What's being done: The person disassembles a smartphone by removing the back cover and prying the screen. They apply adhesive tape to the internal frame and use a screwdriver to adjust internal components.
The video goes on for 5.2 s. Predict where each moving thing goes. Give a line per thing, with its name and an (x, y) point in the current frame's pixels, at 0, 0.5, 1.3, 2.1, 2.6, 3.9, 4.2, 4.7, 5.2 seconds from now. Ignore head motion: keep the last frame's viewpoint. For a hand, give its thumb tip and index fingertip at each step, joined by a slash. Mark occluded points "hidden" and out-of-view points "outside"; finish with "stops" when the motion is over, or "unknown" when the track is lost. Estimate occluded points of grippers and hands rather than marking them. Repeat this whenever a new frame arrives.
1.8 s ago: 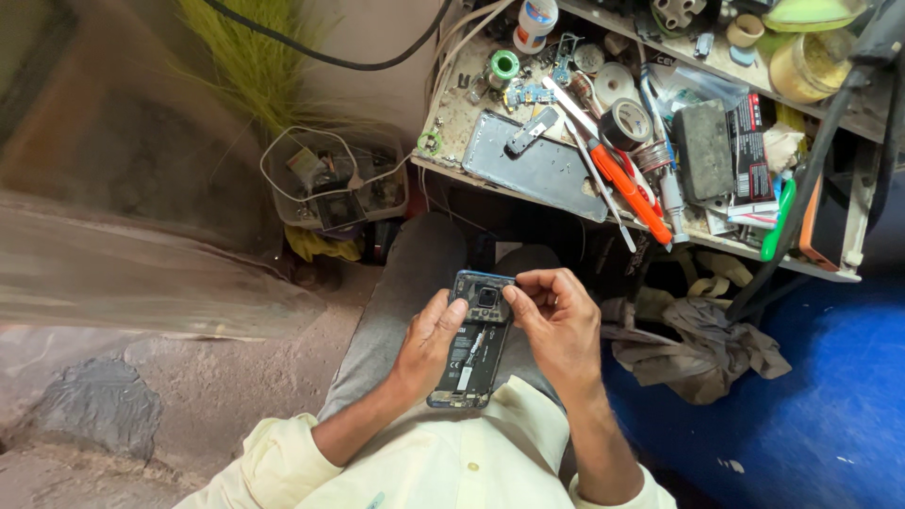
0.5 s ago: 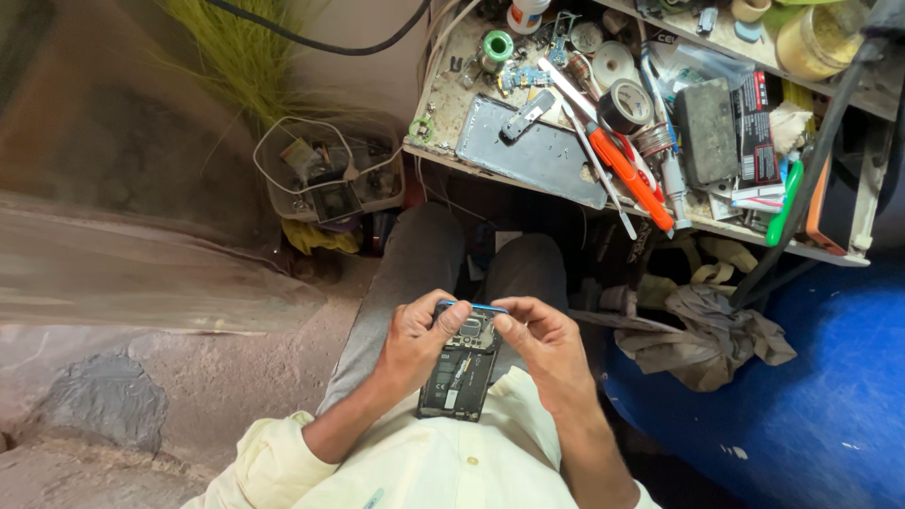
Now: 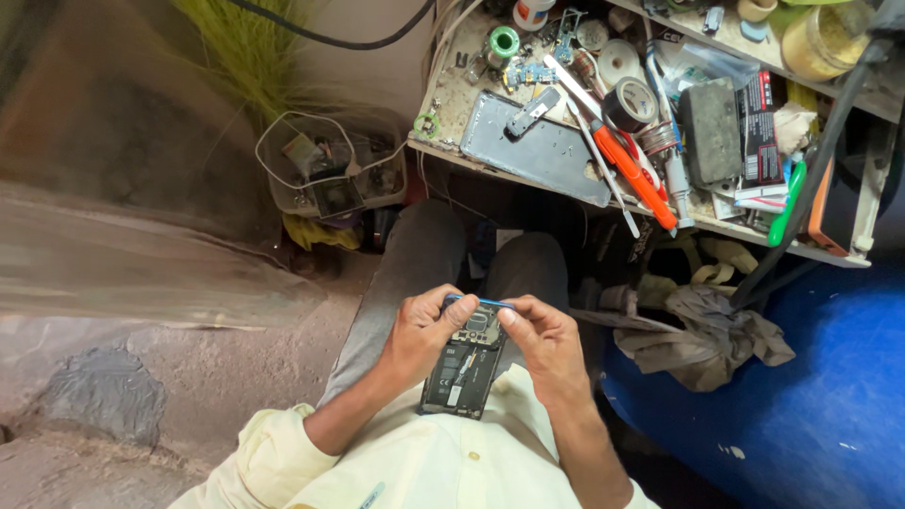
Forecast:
blue smartphone with exposed internals: (465, 358) (468, 349) (457, 352) (427, 338) (434, 334) (451, 320) (450, 320) (447, 322) (440, 319)
gray precision screwdriver: (679, 185) (679, 185) (679, 185) (693, 184) (656, 165) (517, 304) (515, 305) (516, 312) (511, 316)
left hand: (472, 301)/(474, 317) (469, 310)/(479, 303) (476, 335)/(481, 317) (444, 308)/(446, 306) (447, 301)/(438, 263) (461, 287)/(468, 279) (460, 287)/(468, 280) (461, 292)/(464, 277) (451, 291)/(460, 274)
right hand: (503, 317)/(495, 311) (498, 327)/(494, 301) (490, 330)/(485, 305) (689, 196)/(712, 201) (637, 168)/(644, 147) (518, 317)/(517, 291) (521, 318)/(515, 291) (524, 317)/(519, 292) (518, 325)/(511, 298)

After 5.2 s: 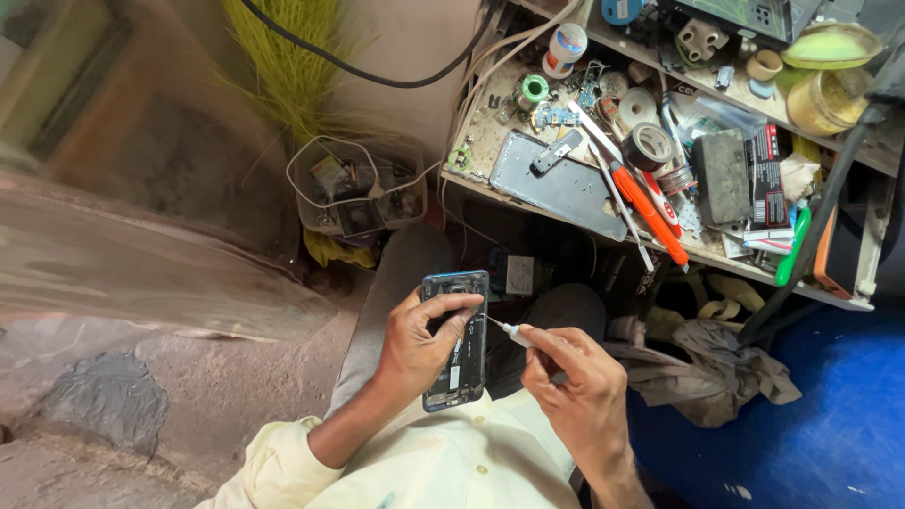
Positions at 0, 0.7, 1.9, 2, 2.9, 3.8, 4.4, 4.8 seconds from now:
blue smartphone with exposed internals: (455, 342) (454, 327) (455, 312) (454, 310) (458, 309) (452, 317) (445, 337) (451, 332)
gray precision screwdriver: (530, 342) (504, 336) (502, 329) (504, 329) (504, 324) (509, 324) (625, 207) (628, 215)
left hand: (467, 315)/(476, 299) (460, 329)/(475, 306) (462, 323)/(476, 299) (461, 322)/(474, 298) (464, 320)/(478, 297) (461, 313)/(471, 293) (446, 307)/(455, 298) (453, 303)/(464, 292)
right hand: (532, 352)/(527, 325) (497, 337)/(503, 321) (492, 326)/(498, 312) (490, 332)/(500, 312) (493, 320)/(503, 302) (493, 320)/(505, 310) (599, 201)/(613, 189) (606, 209)/(621, 199)

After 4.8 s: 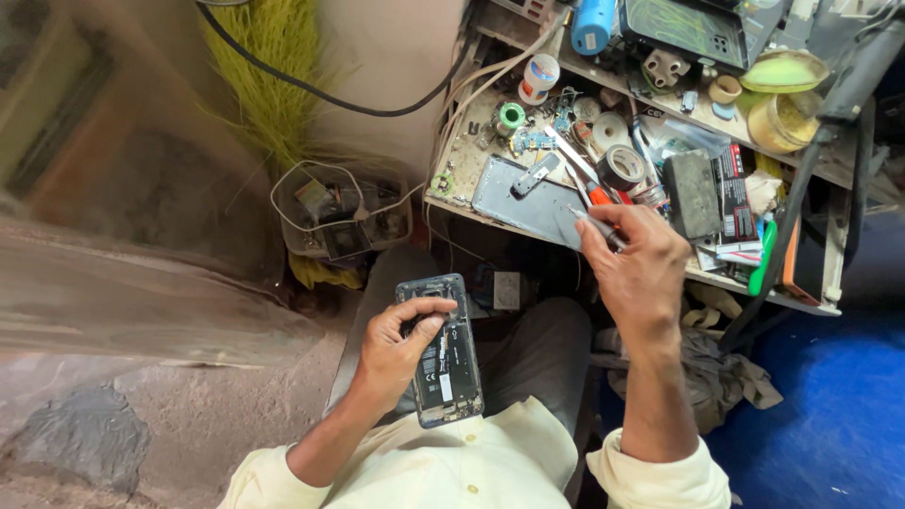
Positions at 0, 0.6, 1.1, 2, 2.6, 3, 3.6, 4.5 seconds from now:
blue smartphone with exposed internals: (440, 351) (453, 344) (462, 352) (454, 361) (446, 375) (444, 371) (443, 359) (443, 343)
gray precision screwdriver: (605, 230) (568, 271) (512, 336) (514, 348) (489, 383) (479, 387) (470, 382) (455, 374)
left hand: (440, 322)/(451, 310) (458, 312)/(467, 303) (465, 319)/(475, 313) (462, 328)/(471, 323) (460, 342)/(403, 270) (458, 344)/(398, 273) (454, 339)/(396, 273) (450, 345)/(401, 284)
right hand: (585, 224)/(598, 214) (556, 278)/(568, 261) (499, 343)/(510, 324) (499, 355)/(503, 335) (472, 385)/(476, 363) (462, 386)/(462, 365) (454, 380)/(456, 361) (448, 380)/(455, 357)

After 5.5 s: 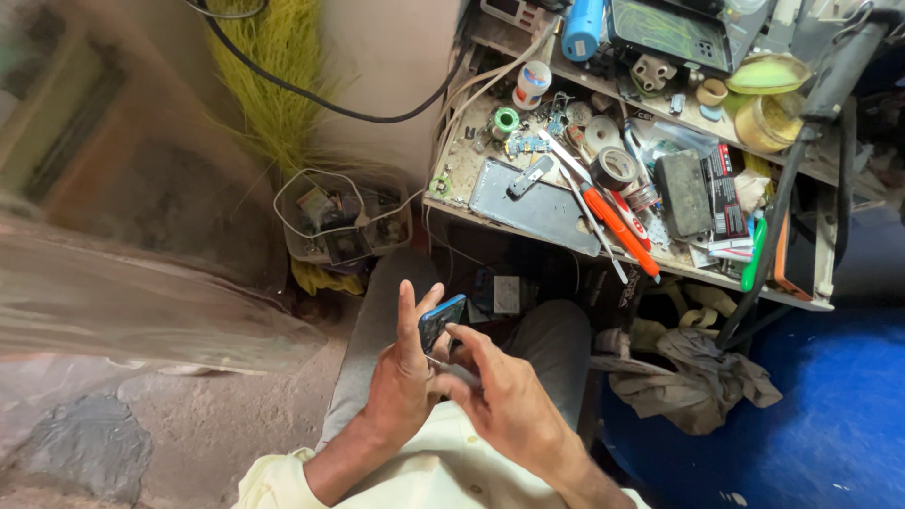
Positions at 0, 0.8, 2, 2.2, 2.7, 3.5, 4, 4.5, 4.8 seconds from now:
blue smartphone with exposed internals: (443, 334) (444, 336) (462, 335) (462, 344) (442, 360) (441, 363) (437, 364) (430, 366) (430, 367)
gray precision screwdriver: (457, 372) (459, 371) (510, 365) (517, 358) (599, 268) (588, 218) (582, 200) (577, 201) (574, 202)
left hand: (444, 346)/(396, 287) (450, 359)/(402, 285) (492, 360)/(425, 279) (487, 360)/(443, 277) (433, 328)/(458, 310) (439, 333)/(405, 275) (436, 332)/(405, 277) (426, 334)/(399, 283) (426, 334)/(399, 284)
right hand: (446, 371)/(453, 338) (448, 371)/(455, 342) (503, 356)/(494, 354) (516, 346)/(501, 342) (577, 267)/(588, 249) (566, 213)/(575, 199) (573, 197)/(563, 169) (496, 156)/(496, 152) (478, 159)/(476, 151)

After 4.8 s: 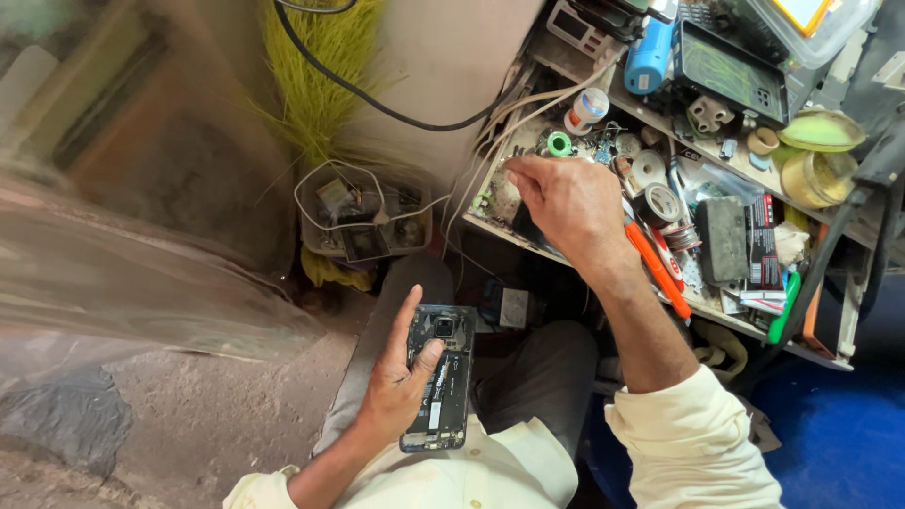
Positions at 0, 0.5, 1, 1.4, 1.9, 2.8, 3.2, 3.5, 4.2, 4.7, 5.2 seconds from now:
blue smartphone with exposed internals: (438, 378) (436, 376) (436, 376) (457, 365) (476, 378) (468, 387) (466, 387) (466, 386) (463, 383) (464, 383) (466, 375)
gray precision screwdriver: (606, 230) (601, 231) (585, 243) (579, 308) (542, 374) (533, 388) (536, 390) (534, 388) (533, 385) (506, 366) (499, 365)
left hand: (438, 344)/(414, 290) (437, 343)/(411, 287) (438, 346)/(430, 299) (461, 334)/(473, 322) (486, 348)/(497, 336) (478, 355)/(486, 354) (476, 356)/(484, 355) (476, 355)/(484, 354) (476, 356)/(483, 351) (473, 367)/(483, 353) (475, 371)/(486, 351)
right hand: (512, 174)/(511, 165) (591, 242)/(592, 194) (570, 244)/(572, 222) (562, 319)/(567, 292) (524, 380)/(530, 361) (523, 393)/(525, 366) (522, 392)/(524, 367) (522, 392)/(525, 366) (520, 390)/(524, 365) (501, 378)/(509, 354) (495, 378)/(498, 356)

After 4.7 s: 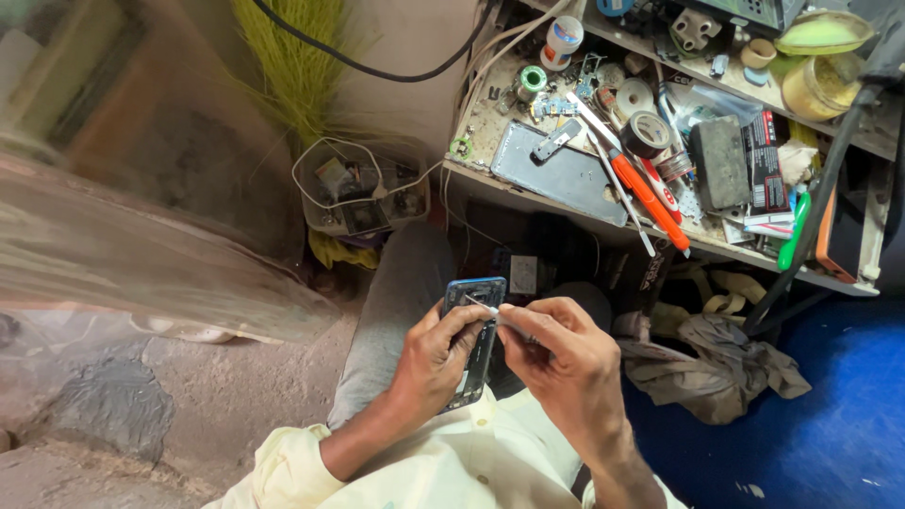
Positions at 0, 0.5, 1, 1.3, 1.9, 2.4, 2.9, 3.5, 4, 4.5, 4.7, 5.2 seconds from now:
blue smartphone with exposed internals: (470, 344) (471, 335) (474, 345) (476, 350) (470, 353) (471, 343) (471, 342) (469, 343) (466, 340) (467, 328) (468, 328) (462, 307)
gray precision screwdriver: (506, 320) (497, 318) (508, 318) (509, 317) (520, 320) (537, 331) (541, 334) (532, 336) (510, 318) (498, 311) stops
left hand: (478, 328)/(487, 313) (479, 331)/(489, 310) (482, 332)/(491, 319) (481, 335)/(492, 322) (485, 333)/(492, 321) (483, 311)/(492, 309) (481, 311)/(488, 310) (479, 315)/(485, 312) (474, 325)/(486, 308) (475, 328)/(486, 305) (474, 329)/(485, 306) (452, 333)/(475, 301)
right hand: (503, 333)/(508, 307) (496, 332)/(495, 308) (503, 329)/(506, 302) (501, 321)/(502, 299) (512, 326)/(514, 303) (528, 338)/(527, 315) (529, 340)/(531, 317) (525, 346)/(524, 319) (507, 332)/(510, 307) (497, 328)/(496, 304) (496, 323)/(497, 300) (484, 317)/(497, 299)

